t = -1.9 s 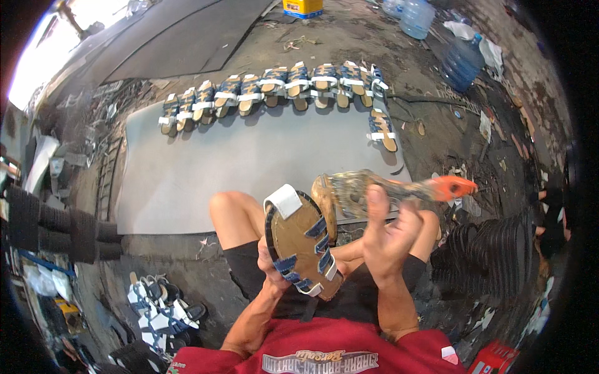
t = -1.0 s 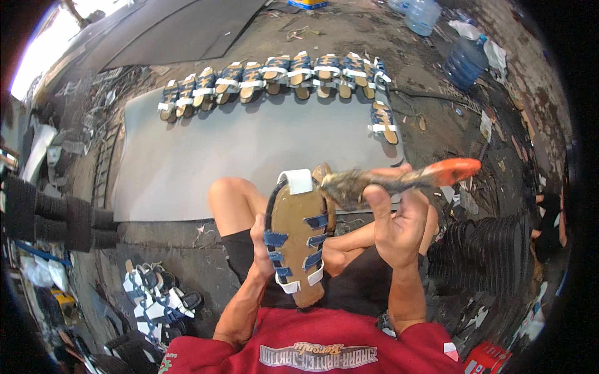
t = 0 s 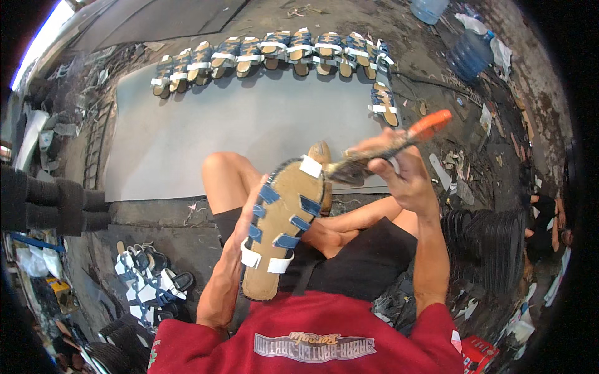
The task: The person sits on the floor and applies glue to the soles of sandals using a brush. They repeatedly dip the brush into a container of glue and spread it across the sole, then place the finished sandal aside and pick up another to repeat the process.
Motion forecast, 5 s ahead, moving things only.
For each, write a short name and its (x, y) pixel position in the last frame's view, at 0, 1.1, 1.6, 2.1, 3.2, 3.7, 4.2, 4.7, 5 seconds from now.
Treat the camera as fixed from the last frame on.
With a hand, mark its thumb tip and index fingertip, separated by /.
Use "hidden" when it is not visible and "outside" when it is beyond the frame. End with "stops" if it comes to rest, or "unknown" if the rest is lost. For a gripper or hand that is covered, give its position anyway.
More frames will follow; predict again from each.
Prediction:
glue brush with orange handle: (386, 150) (328, 173) (337, 178) (337, 183) (317, 205) (390, 159) (310, 186) (305, 161) (346, 197)
blue and white strapped sandal: (281, 224) (279, 227) (253, 218) (279, 216) (262, 208) (274, 197) (267, 181) (263, 181) (239, 171)
left hand: (256, 192)/(281, 181) (257, 182)/(287, 177) (216, 187)/(255, 168) (244, 168)/(279, 166) (223, 171)/(259, 161) (241, 194)/(268, 176) (247, 183)/(263, 170) (233, 174)/(253, 159) (206, 169)/(228, 154)
right hand: (366, 169)/(359, 158) (307, 193)/(306, 179) (329, 198)/(329, 184) (298, 213)/(291, 191) (296, 225)/(295, 209) (395, 158)/(379, 150) (282, 212)/(283, 190) (289, 173)/(286, 167) (320, 214)/(311, 207)

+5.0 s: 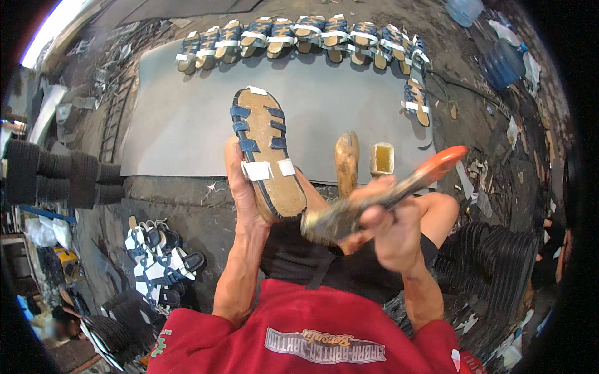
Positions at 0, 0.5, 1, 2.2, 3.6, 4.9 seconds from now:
glue brush with orange handle: (384, 198) (350, 200) (365, 191) (378, 164) (377, 144) (360, 91)
blue and white strapped sandal: (266, 154) (294, 158) (304, 167) (307, 182) (292, 178) (303, 200)
wooden shoe last: hidden (286, 215) (292, 226) (289, 237) (275, 236) hidden
left hand: (232, 149)/(255, 136) (268, 155)/(295, 146) (271, 161)/(300, 156) (283, 176)/(302, 161) (269, 183)/(286, 159) (273, 208)/(299, 179)
right hand: (355, 214)/(343, 204) (315, 213)/(316, 197) (320, 206)/(319, 189) (337, 183)/(336, 162) (344, 162)/(339, 149) (340, 107)/(347, 95)

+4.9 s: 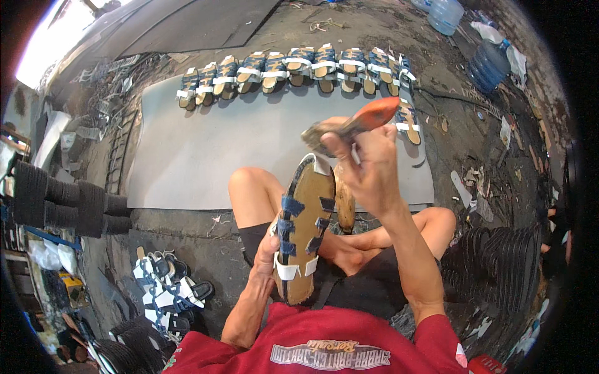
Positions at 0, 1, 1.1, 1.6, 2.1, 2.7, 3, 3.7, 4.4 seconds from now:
glue brush with orange handle: (348, 128) (342, 214) (396, 187) (390, 188) (399, 185) stops
blue and white strapped sandal: (304, 229) (289, 215) (288, 213) (302, 190) (365, 175) (380, 119) (387, 121) stops
wooden shoe last: hidden hidden hidden hidden hidden (382, 227) (385, 224) (399, 217) (296, 234)
left hand: (277, 238)/(300, 210) (254, 228)/(292, 210) (248, 229)/(299, 218) (266, 196)/(288, 182) (336, 183)/(346, 178) (360, 115)/(362, 113) (364, 121)/(364, 121) (287, 175)/(283, 166) (218, 271)/(227, 273)
right hand: (331, 144)/(337, 132) (335, 229)/(326, 224) (396, 189)/(384, 183) (396, 184)/(395, 191) (364, 219)/(367, 202) (399, 244)/(400, 233) (401, 240)/(401, 232) (419, 233)/(385, 230) (314, 243)/(294, 237)

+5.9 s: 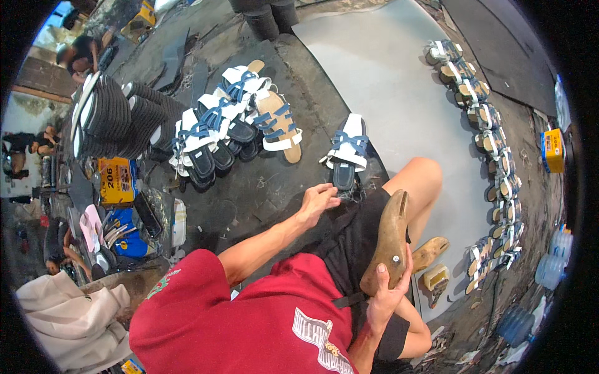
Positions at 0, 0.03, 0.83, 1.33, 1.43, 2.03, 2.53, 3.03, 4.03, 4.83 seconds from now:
blue and white strapped sandal: (278, 124) (278, 124) (318, 153) stops
blue and white strapped sandal: (243, 86) (243, 86) (243, 86) (243, 86) (243, 86) (243, 86) (243, 86) (243, 86) (243, 86) (294, 163)
left hand: (334, 186)/(329, 180) (330, 186)/(322, 181) (316, 200)/(315, 176) (298, 197)/(288, 192) (293, 195)/(285, 192) (277, 140)/(276, 141) (294, 187)/(287, 189) (305, 188)/(299, 187) (265, 100)/(266, 113) (296, 196)/(288, 198)
right hand: (381, 266)/(406, 246) (382, 266)/(407, 246) (381, 258)/(407, 240) (376, 259)/(405, 239) (374, 258)/(405, 237) stops

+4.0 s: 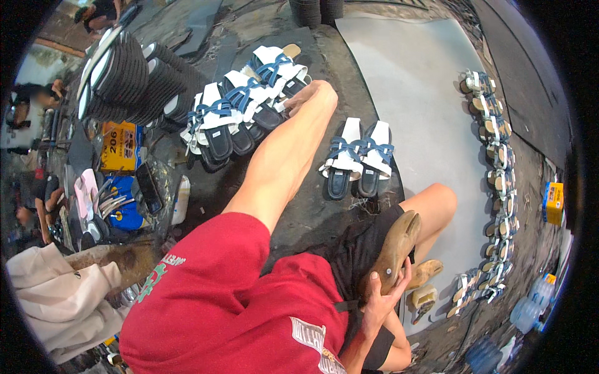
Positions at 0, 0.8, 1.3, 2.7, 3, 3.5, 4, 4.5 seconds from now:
wooden shoe last: (393, 254) (392, 253) (392, 254) (390, 251) (397, 263) (408, 315) (404, 324) (411, 296)
blue and white strapped sandal: (278, 70) (314, 165) stops
blue and white strapped sandal: (251, 99) (251, 99) (246, 101) (339, 170) stops
blue and white strapped sandal: hidden (266, 65) (266, 65) (262, 31) (362, 133) (367, 274) (399, 261) (427, 270)
left hand: (292, 90)/(290, 103) (308, 197)/(298, 196) (260, 116)/(258, 119) (248, 28)/(239, 27) (328, 82)/(333, 71) (385, 219)/(404, 241) (413, 215)/(431, 237) (436, 246)/(440, 267)
right hand: (375, 274)/(408, 258) (375, 275)/(408, 258) (377, 274)/(409, 257) (370, 272)/(402, 257) (388, 283)/(411, 269) (405, 325)/(411, 317) (392, 341)/(405, 329) (403, 300)/(420, 298)

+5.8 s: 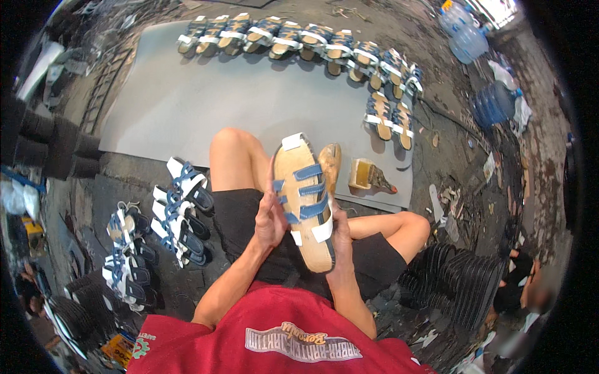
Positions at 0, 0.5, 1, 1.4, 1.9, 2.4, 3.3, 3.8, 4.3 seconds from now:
glue brush with orange handle: (378, 179) (378, 179) (397, 175) (372, 172) (382, 188) (408, 212) (401, 206) (424, 180) (402, 197)
blue and white strapped sandal: (304, 201) (284, 234) (287, 229) (295, 238) (296, 230) (324, 229) (314, 222) (298, 223) (297, 226)
left hand: (270, 193)/(283, 170) (269, 197)/(302, 202) (268, 195)/(292, 198) (278, 204)/(298, 209) (272, 190)/(303, 200) (307, 182)/(338, 193) (286, 194)/(313, 172) (259, 195)/(295, 182) (268, 187)/(305, 183)
right hand: (334, 207)/(316, 192) (387, 185)/(379, 189) (389, 168)/(384, 176) (367, 168)/(370, 172) (393, 181)/(383, 184) (376, 205)/(378, 193) (366, 192)/(373, 180) (384, 183)/(384, 175) (366, 190)/(367, 179)

